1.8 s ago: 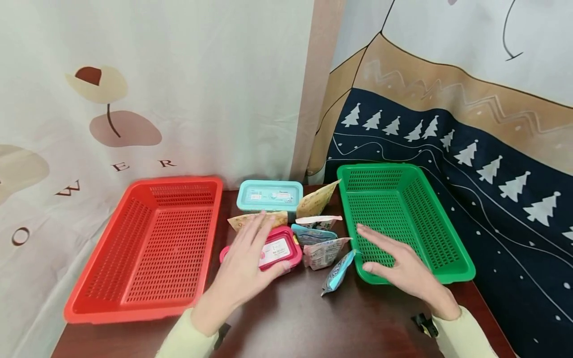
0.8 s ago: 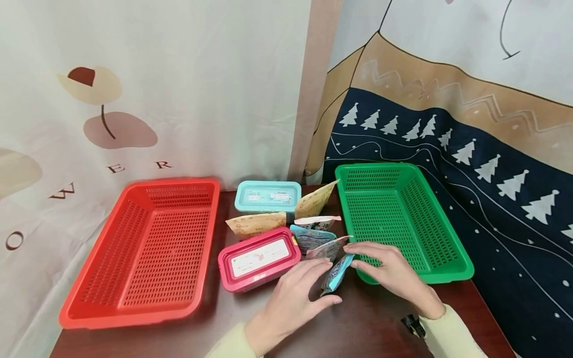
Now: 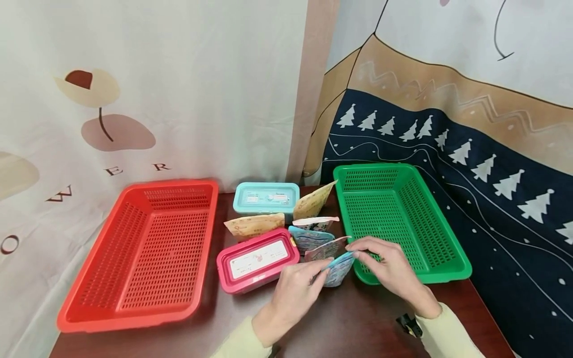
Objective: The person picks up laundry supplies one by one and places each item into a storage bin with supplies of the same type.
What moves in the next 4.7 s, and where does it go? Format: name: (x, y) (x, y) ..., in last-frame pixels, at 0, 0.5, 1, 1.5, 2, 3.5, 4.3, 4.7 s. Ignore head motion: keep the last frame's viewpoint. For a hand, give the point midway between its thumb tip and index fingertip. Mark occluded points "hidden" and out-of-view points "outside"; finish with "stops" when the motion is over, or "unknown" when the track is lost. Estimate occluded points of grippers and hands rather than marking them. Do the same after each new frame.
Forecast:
light blue detergent pouch: (338, 270) (351, 260) (375, 225) (387, 199) (387, 187) (367, 186) stops
left hand: (326, 268) (338, 249) (363, 209) (377, 180) (379, 169) (357, 167) (361, 158) (340, 163)
right hand: (344, 254) (362, 242) (391, 204) (403, 178) (404, 166) (371, 169) stops

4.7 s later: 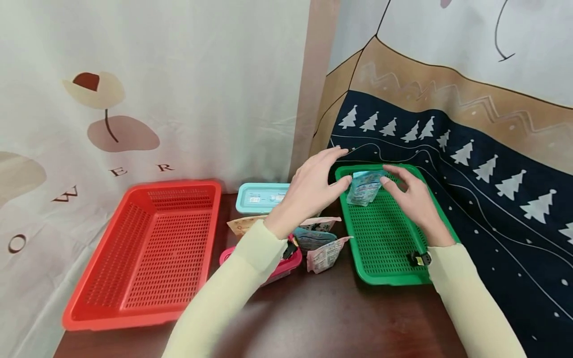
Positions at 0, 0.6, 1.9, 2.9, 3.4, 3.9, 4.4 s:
left hand: (342, 163) (303, 187) (310, 250) (314, 249) (315, 249) (319, 250) (323, 247)
right hand: (376, 172) (369, 195) (334, 234) (333, 244) (336, 244) (339, 243) (345, 240)

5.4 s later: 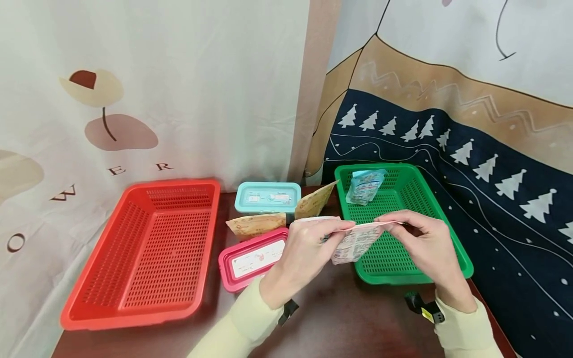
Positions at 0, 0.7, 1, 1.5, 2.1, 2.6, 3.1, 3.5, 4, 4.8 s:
pink detergent pouch: (357, 242) (379, 223) (391, 207) (391, 196) (379, 199) (373, 201) (372, 197) (375, 197) (371, 198) (367, 198)
left hand: (346, 231) (372, 205) (387, 189) (382, 176) (367, 182) (359, 183) (358, 192) (363, 191) (358, 184) (321, 180)
right hand: (376, 225) (405, 203) (417, 187) (412, 178) (395, 185) (385, 186) (378, 185) (381, 186) (388, 182) (385, 185)

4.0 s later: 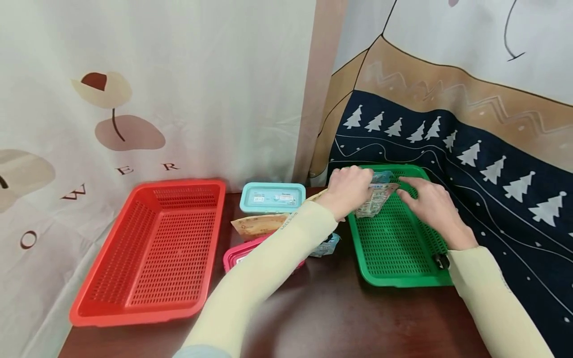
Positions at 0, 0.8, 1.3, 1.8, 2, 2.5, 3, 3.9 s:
left hand: (363, 185) (326, 181) (299, 205) (299, 226) (299, 229) (295, 228) (296, 230) (305, 237)
right hand: (393, 183) (390, 186) (374, 199) (352, 216) (343, 222) (328, 231) (321, 237) (327, 238)

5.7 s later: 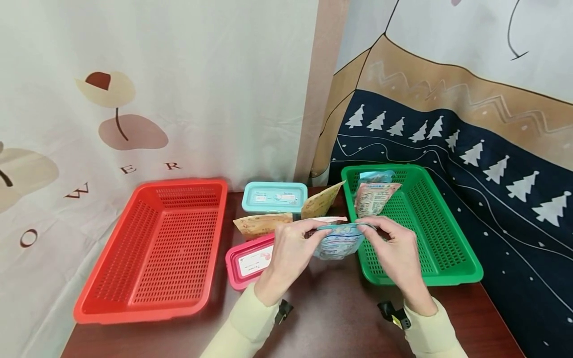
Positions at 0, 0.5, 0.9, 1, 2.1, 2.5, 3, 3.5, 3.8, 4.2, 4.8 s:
light blue detergent pouch: (339, 241) (350, 235) (363, 229) (366, 228) (391, 216) (394, 208) (393, 207) (387, 207) (383, 208) stops
left hand: (323, 228) (334, 223) (345, 217) (347, 215) (376, 200) (381, 192) (381, 189) (372, 192) (367, 197) (362, 202) (362, 201)
right hand: (353, 225) (364, 218) (378, 210) (381, 208) (409, 195) (413, 189) (410, 188) (400, 191) (396, 193) (394, 195) (391, 194)

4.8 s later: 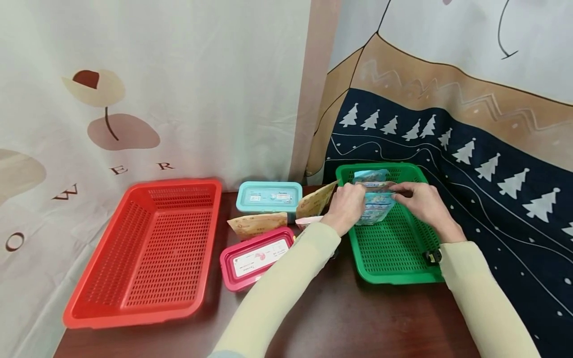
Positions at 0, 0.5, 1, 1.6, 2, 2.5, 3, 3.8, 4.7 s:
white pouch with colorful print: (306, 222) (306, 222) (306, 222) (306, 222) (306, 222) (306, 222) (306, 222) (314, 232) (319, 240)
left hand: (357, 200) (366, 193) (362, 193) (323, 197) (303, 209) (310, 220) stops
right hand: (385, 193) (385, 195) (393, 194) (395, 196) (389, 199) (358, 210) (334, 217) (322, 217) (327, 224)

